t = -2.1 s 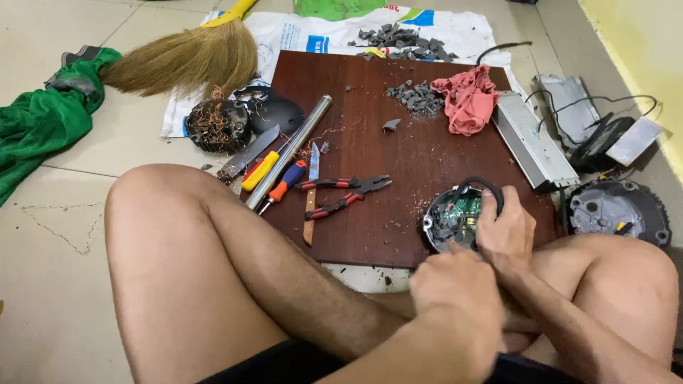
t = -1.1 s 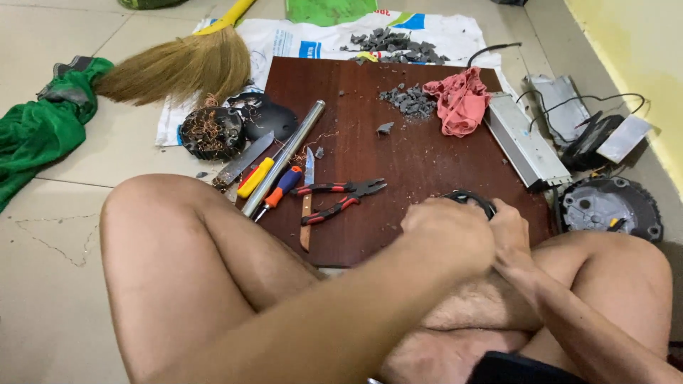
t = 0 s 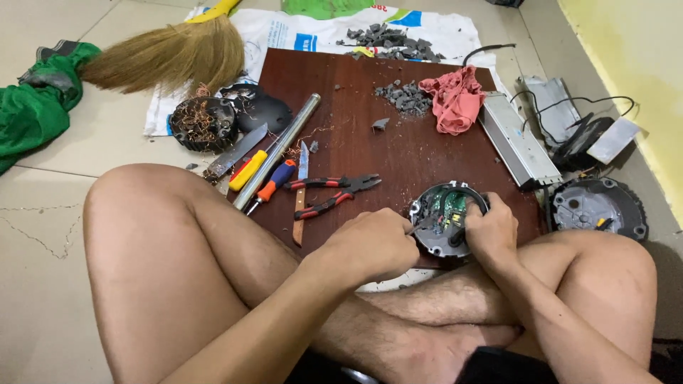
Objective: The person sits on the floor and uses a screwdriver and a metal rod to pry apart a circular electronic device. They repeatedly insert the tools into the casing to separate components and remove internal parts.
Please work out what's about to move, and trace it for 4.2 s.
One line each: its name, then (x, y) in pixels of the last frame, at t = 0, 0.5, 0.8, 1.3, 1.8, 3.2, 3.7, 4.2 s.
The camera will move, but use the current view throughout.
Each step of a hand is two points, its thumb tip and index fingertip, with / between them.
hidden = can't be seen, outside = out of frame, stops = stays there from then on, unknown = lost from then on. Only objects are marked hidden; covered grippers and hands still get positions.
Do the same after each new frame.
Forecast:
round black device with green circuit board: (447, 219) (449, 218) (457, 197) (449, 213) (446, 225) (436, 216) (434, 209) (436, 204)
long screwdriver with dark blue handle: (412, 228) hidden hidden hidden (420, 239) (411, 237) (384, 237) (400, 201)
left hand: (403, 244)/(409, 252) (420, 247)/(414, 250) (463, 215)/(451, 235) (451, 280)/(446, 275) (411, 257)/(412, 255) (394, 257)/(409, 250) (383, 252)/(389, 243) (390, 212)/(392, 212)
right hand: (470, 204)/(474, 199) (473, 204)/(475, 198) (476, 207)/(478, 199) (477, 208)/(483, 208) (464, 204)/(471, 206) (448, 178)/(459, 197) (441, 200)/(467, 203) (449, 188)/(474, 201)

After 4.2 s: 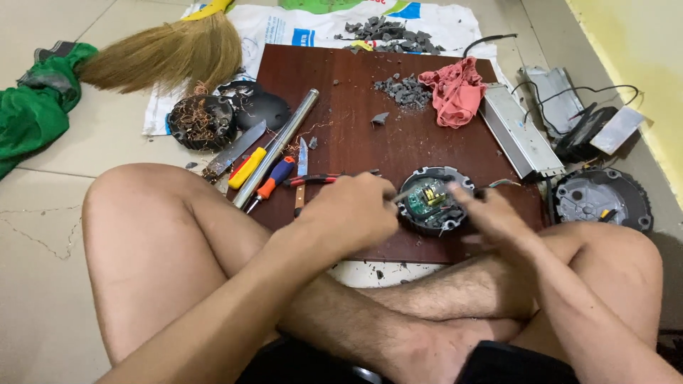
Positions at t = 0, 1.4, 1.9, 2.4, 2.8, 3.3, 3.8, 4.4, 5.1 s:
round black device with green circuit board: (435, 201) (429, 222) (427, 199) (431, 220) (426, 225) (435, 222) (430, 218) (428, 221) (414, 228)
long screwdriver with dark blue handle: (397, 198) (411, 207) (395, 206) (380, 205) (386, 232) (408, 252) (381, 219) stops
left hand: (386, 210)/(389, 209) (388, 225)/(383, 231) (440, 295)/(440, 201) (377, 202)/(379, 202) (373, 236)/(386, 240) (385, 280)/(397, 268) (365, 230)/(376, 235) (362, 228)/(366, 235) (356, 229)/(357, 234)
right hand: (448, 184)/(473, 197) (439, 195)/(439, 195) (442, 198)/(447, 203) (444, 192)/(447, 193) (436, 211)/(452, 191) (430, 228)/(452, 221) (442, 225)/(446, 222) (432, 212)/(450, 190) (430, 196)/(442, 204)

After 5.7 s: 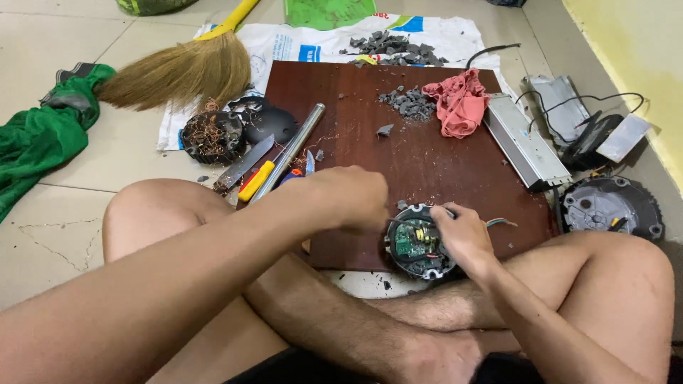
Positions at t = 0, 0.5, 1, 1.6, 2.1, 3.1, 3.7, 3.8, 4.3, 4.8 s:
round black device with green circuit board: (423, 242) (423, 246) (447, 227) (452, 219) (450, 220) (512, 188) (490, 193) (489, 183) (469, 136) (485, 152)
long screwdriver with dark blue handle: (390, 219) (391, 216) (399, 225) (320, 188) stops
orange and blue screwdriver: (292, 175) (292, 175) (292, 175) (313, 160) (324, 151) (356, 185) (376, 213) (376, 213) (376, 211) (390, 219)
left hand: (362, 216)/(362, 220) (371, 216)/(377, 224) (385, 244)/(392, 233) (285, 174)/(281, 171) (326, 180)/(314, 178) (371, 191)/(365, 194) (390, 230)/(384, 232) (388, 231)/(383, 232) (391, 228)/(388, 232) (393, 244)/(389, 245)
right hand: (431, 213)/(432, 215) (418, 210)/(424, 211) (463, 197)/(468, 197) (486, 169)/(479, 186) (467, 183)/(481, 184) (507, 170)/(498, 168) (506, 193)/(484, 190) (502, 187)/(486, 188) (460, 159)/(440, 166) (480, 172)/(487, 169)

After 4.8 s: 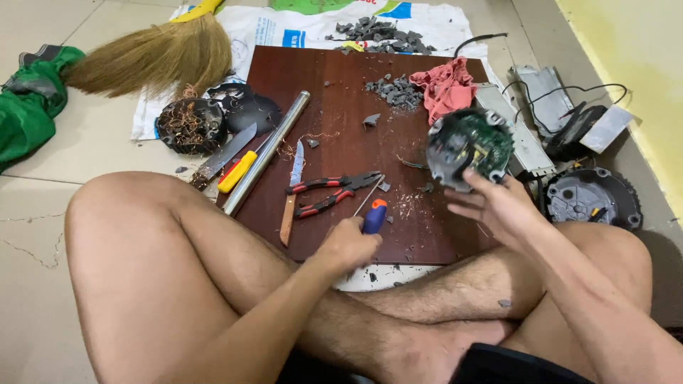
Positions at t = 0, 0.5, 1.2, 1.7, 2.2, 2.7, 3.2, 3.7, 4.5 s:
round black device with green circuit board: (470, 149) (422, 231) (423, 238) (422, 239) (431, 240) (431, 260) (421, 239) (425, 238) (411, 232)
orange and blue screwdriver: (375, 218) (324, 167) (387, 212) (395, 211) (398, 213) (418, 213) (416, 243) (422, 240) (446, 217)
red and black pliers: (338, 190) (312, 164) (318, 166) stops
left hand: (379, 242)/(375, 243) (339, 189)/(327, 190) (404, 223)/(397, 221) (411, 219)/(400, 215) (418, 214)/(401, 218) (433, 214)/(415, 220) (417, 252)/(410, 234) (424, 253)/(411, 239) (350, 199)/(342, 185)
right hand: (465, 170)/(472, 166) (420, 210)/(420, 205) (427, 220)/(440, 205) (424, 225)/(429, 203) (436, 228)/(443, 205) (414, 231)/(418, 210) (427, 244)/(428, 222) (426, 238)/(433, 229) (420, 231)/(431, 234)

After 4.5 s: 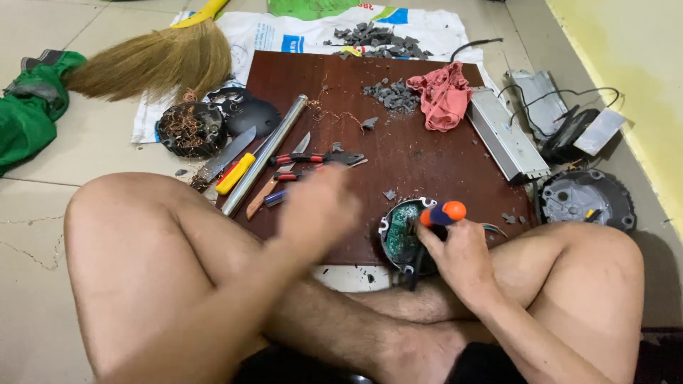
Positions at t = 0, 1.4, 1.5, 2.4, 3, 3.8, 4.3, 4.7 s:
orange and blue screwdriver: (443, 214) (427, 208) (425, 209) (441, 209) (447, 209) (456, 210) (457, 208) (454, 215)
shiny metal rod: (265, 155) (446, 219) (435, 234) (420, 210) (447, 194) (442, 210) (408, 148) (350, 171)
left hand: (349, 198)/(341, 184) (408, 278)/(373, 284) (401, 286)/(367, 295) (395, 264)/(360, 280) (410, 263)/(371, 279) (416, 266)/(381, 289) (393, 195)/(364, 214) (344, 191)/(327, 184)
right hand: (417, 229)/(429, 232) (416, 231)/(420, 218) (417, 231)/(418, 235) (415, 227)/(426, 220) (426, 228)/(428, 228) (427, 229)/(432, 229) (422, 216)/(435, 218) (423, 215)/(433, 208)

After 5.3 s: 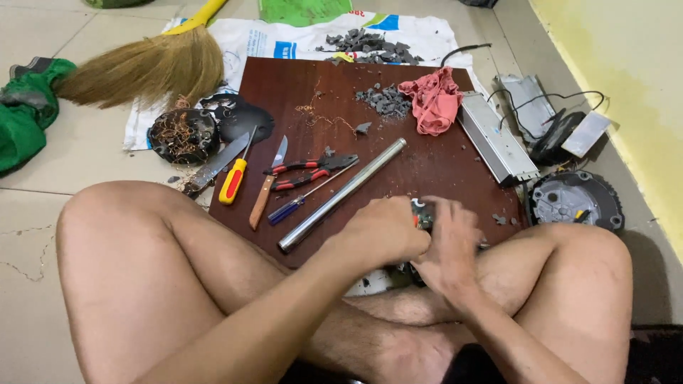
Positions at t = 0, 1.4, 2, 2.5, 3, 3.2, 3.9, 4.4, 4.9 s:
round black device with green circuit board: (420, 229) (407, 233) (407, 233) (413, 236) (404, 240) (403, 239) (404, 228) (407, 232) (402, 228)
left hand: (419, 249)/(408, 238) (392, 251)/(388, 253) (390, 238)/(381, 238) (391, 229)/(386, 230) (373, 221)/(371, 221) (380, 221)/(377, 223) (391, 226)/(383, 226) (380, 230)/(377, 230) (369, 225)/(369, 233)
right hand: (414, 251)/(425, 197) (408, 242)/(415, 208) (404, 245)/(415, 206) (406, 248)/(423, 203) (395, 248)/(416, 209) (395, 246)/(415, 208) (395, 239)/(421, 208) (395, 239)/(424, 214) (399, 236)/(425, 215)

